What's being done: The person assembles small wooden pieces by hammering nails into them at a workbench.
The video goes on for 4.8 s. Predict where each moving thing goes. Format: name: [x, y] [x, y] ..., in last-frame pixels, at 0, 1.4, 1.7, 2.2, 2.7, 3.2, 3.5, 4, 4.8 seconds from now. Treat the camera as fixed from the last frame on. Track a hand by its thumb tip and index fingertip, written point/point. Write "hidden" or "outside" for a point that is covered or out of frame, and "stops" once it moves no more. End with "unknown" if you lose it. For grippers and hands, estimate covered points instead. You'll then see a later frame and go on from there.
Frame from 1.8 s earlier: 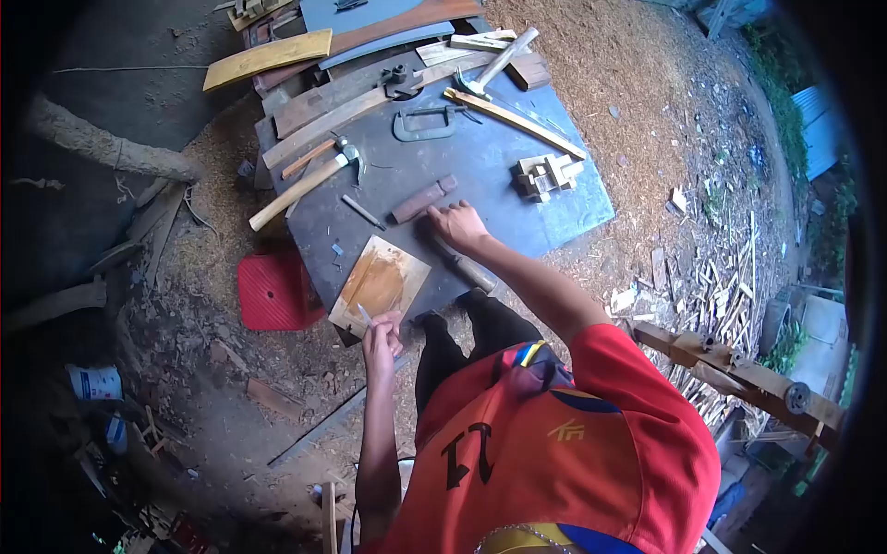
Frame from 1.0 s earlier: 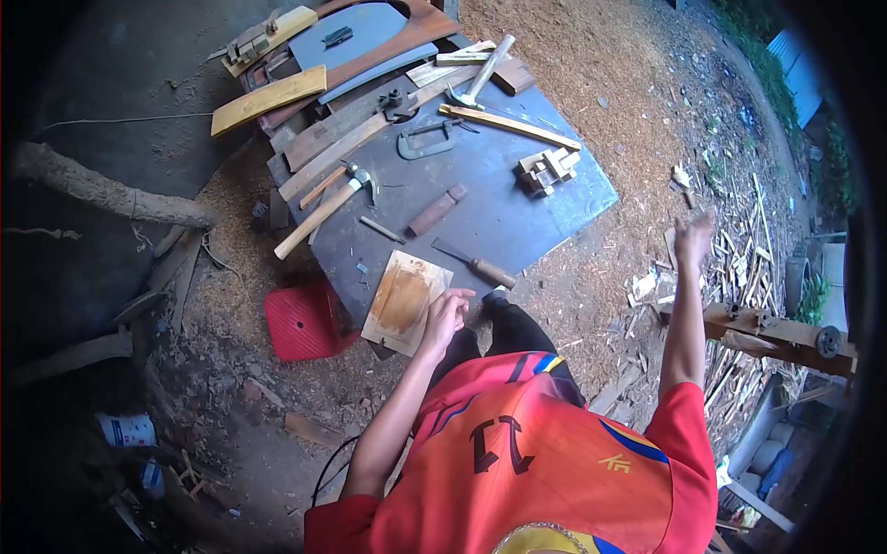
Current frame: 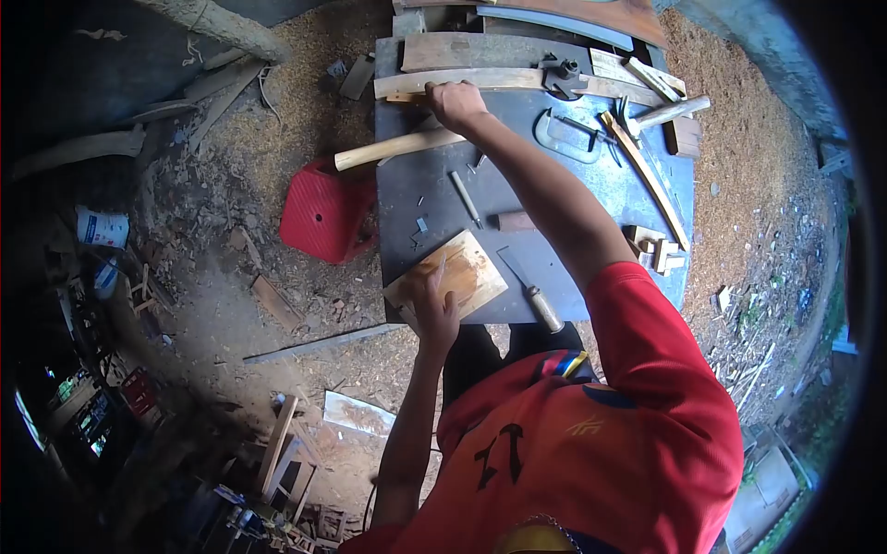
short orange-brown wooden strip: [420, 96] [609, 250] [635, 240] [636, 269] [620, 381] [575, 398] [586, 405] [585, 384] [627, 336]
claw hammer with gray-brown handle: [663, 115] [663, 115] [665, 111] [740, 204] [726, 354] [709, 393] [702, 395] [698, 396] [638, 408]
slim blue pen-like tool: [437, 278] [425, 242] stops
left hand: [447, 291]/[440, 272] [633, 227]/[616, 231] [658, 213]/[642, 214] [657, 256]/[647, 230] [650, 377]/[649, 347] [599, 395]/[605, 363] [618, 402]/[627, 360] [612, 386]/[604, 349] [593, 369]/[617, 325]
right hand: [433, 102]/[435, 97] [679, 156]/[676, 130] [658, 122]/[648, 102] [732, 215]/[733, 192] [699, 375]/[704, 354] [684, 406]/[696, 388] [665, 419]/[673, 396] [666, 410]/[677, 387] [626, 392]/[639, 390]

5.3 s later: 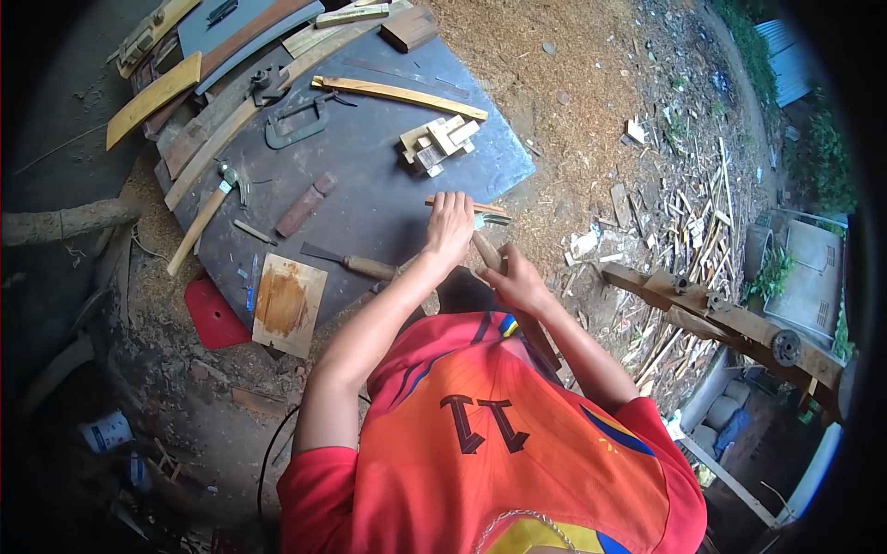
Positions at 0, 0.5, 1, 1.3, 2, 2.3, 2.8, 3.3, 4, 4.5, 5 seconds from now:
short orange-brown wooden strip: [466, 206] [472, 178] [460, 194] [440, 197] [365, 225] [360, 230] [336, 208] [359, 165] [347, 202] [359, 185] [363, 191]
claw hammer with gray-brown handle: [510, 281] [517, 266] [509, 275] [497, 275] [436, 278] [427, 285] [400, 254] [422, 239] [439, 260] [432, 253] [423, 253]
left hand: [458, 228]/[463, 204] [479, 192]/[481, 177] [462, 198]/[464, 188] [444, 203]/[447, 190] [374, 244]/[365, 217] [362, 245]/[355, 221] [350, 243]/[325, 200] [310, 219]/[304, 199] [380, 288]/[339, 234] [372, 235]/[324, 218] [375, 235]/[334, 228]
right hand: [480, 271]/[499, 259] [490, 253]/[507, 238] [474, 253]/[491, 246] [461, 248]/[476, 245] [388, 264]/[405, 259] [377, 270]/[394, 266] [389, 257]/[397, 232] [419, 246]/[422, 215] [437, 264]/[441, 226] [417, 254]/[429, 221] [408, 254]/[421, 224]

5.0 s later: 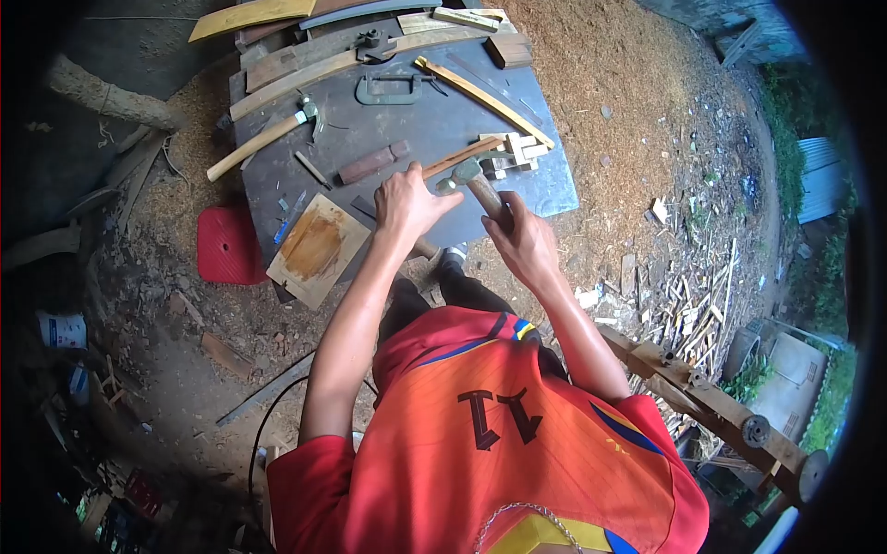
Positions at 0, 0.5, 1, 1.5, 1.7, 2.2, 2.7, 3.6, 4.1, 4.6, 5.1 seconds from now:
short orange-brown wooden strip: [459, 158] [442, 179] [438, 180] [437, 181] [439, 182] [441, 188] [473, 155] [445, 159] [434, 157] [282, 144] [351, 202]
claw hammer with gray-brown handle: [504, 222] [487, 230] [481, 230] [476, 235] [479, 237] [512, 241] [524, 237] [508, 228] [511, 235] [549, 244] [544, 237]
left hand: [456, 198]/[417, 181] [445, 211]/[411, 201] [441, 212]/[408, 206] [433, 207]/[406, 207] [437, 211]/[409, 210] [411, 200]/[402, 196] [482, 140]/[461, 162] [446, 130]/[439, 146] [433, 127]/[425, 145] [269, 117]/[281, 143] [298, 152]/[341, 178]
right hand: [486, 221]/[502, 201] [470, 232]/[483, 214] [468, 233]/[480, 210] [460, 236]/[472, 215] [463, 239]/[474, 217] [494, 239]/[493, 214] [505, 238]/[507, 208] [482, 208]/[495, 223] [495, 185]/[483, 221] [543, 196]/[524, 231] [525, 192]/[515, 205]

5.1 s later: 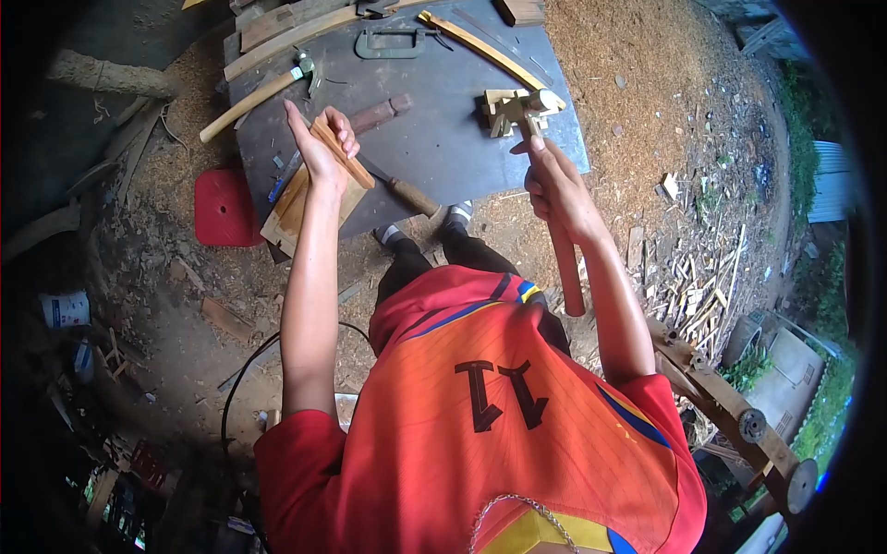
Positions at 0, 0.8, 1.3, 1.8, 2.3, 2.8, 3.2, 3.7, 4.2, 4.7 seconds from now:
short orange-brown wooden strip: [342, 154] [399, 209] [399, 297] [419, 263] [427, 258] [416, 273] [422, 261] [438, 226] [394, 175] [358, 127]
claw hammer with gray-brown handle: [552, 197] [498, 169] [485, 154] [485, 154] [485, 154] [485, 154] [485, 154] [485, 154] [481, 150] [473, 147]
left hand: [286, 104]/[332, 129] [378, 154]/[383, 170] [370, 272]/[377, 283] [422, 262]/[428, 265] [433, 244]/[439, 249] [413, 279]/[415, 282] [398, 477]/[401, 485] [406, 232]/[423, 222] [397, 186]/[400, 177] [359, 137]/[369, 145]
right hand: [532, 144]/[521, 159] [471, 151]/[480, 127] [452, 245]/[451, 236] [437, 239]/[438, 236] [436, 228]/[435, 222] [430, 258]/[426, 253] [429, 344]/[417, 339] [463, 167]/[467, 151] [480, 160]/[488, 136] [456, 144]/[475, 131]

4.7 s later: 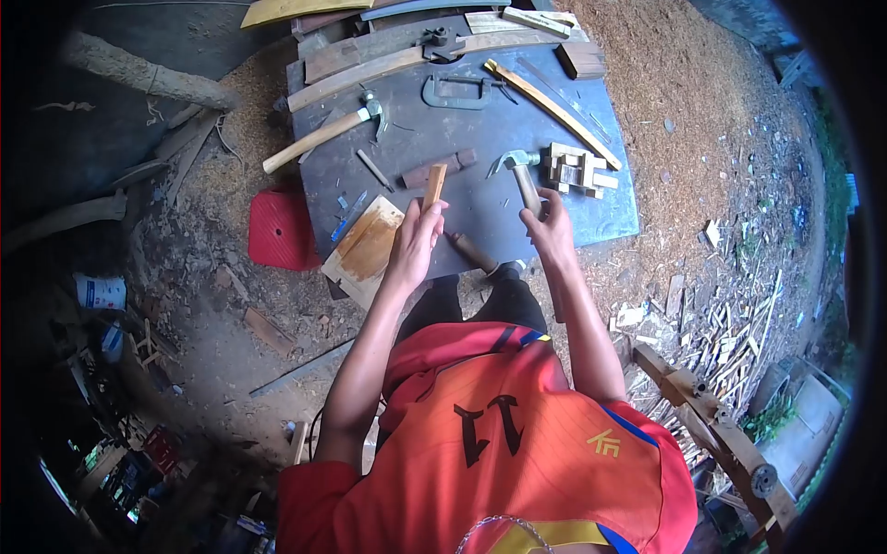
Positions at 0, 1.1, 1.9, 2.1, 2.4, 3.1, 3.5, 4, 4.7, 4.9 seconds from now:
short orange-brown wooden strip: [432, 194] [604, 279] [594, 232] [592, 228] [591, 229] [592, 230] [592, 230] [607, 242] [728, 345] [744, 335]
claw hammer with gray-brown handle: [535, 212] [615, 321] [596, 270] [596, 260] [598, 256] [592, 253] [611, 258] [603, 287] [715, 374] [724, 355]
left hand: [434, 206]/[442, 212] [606, 282]/[599, 277] [592, 232]/[591, 225] [589, 228]/[588, 221] [587, 228]/[586, 221] [589, 229]/[586, 222] [589, 230]/[586, 223] [606, 242]/[599, 240] [728, 349]/[718, 348] [742, 344]/[728, 347]
right hand: [521, 212]/[539, 199] [631, 307]/[624, 310] [603, 263]/[603, 262] [604, 255]/[602, 254] [606, 250]/[604, 251] [599, 248]/[599, 249] [618, 253]/[617, 254] [613, 279]/[613, 281] [726, 374]/[734, 374] [731, 361]/[744, 355]

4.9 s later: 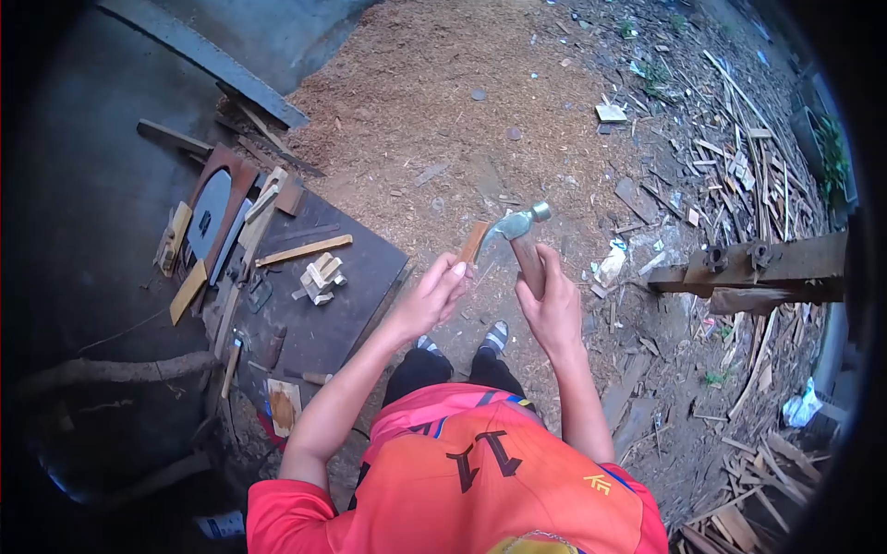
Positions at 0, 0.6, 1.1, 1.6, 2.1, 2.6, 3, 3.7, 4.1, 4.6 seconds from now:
short orange-brown wooden strip: [468, 251] [245, 341] [197, 364] [190, 352] [201, 342] [204, 351] [220, 357] [261, 364] stops
claw hammer with gray-brown handle: [535, 274] [279, 314] [198, 330] [200, 317] [195, 323] [191, 324] [208, 317] [247, 316] [255, 319] [260, 320]
left hand: [460, 267]/[466, 285] [242, 345]/[264, 367] [194, 366]/[214, 376] [186, 355]/[201, 361] [198, 351]/[215, 350] [193, 349]/[212, 336] [214, 348]/[223, 349] [256, 358]/[262, 355] [265, 360]/[265, 357] [266, 358]/[265, 358]
right hand: [518, 282]/[537, 249] [286, 326]/[271, 306] [202, 336]/[192, 327] [198, 332]/[199, 322] [193, 345]/[205, 332] [191, 348]/[200, 332] [210, 348]/[218, 330] [244, 340]/[260, 332] [252, 344]/[266, 336] [257, 341]/[266, 336]

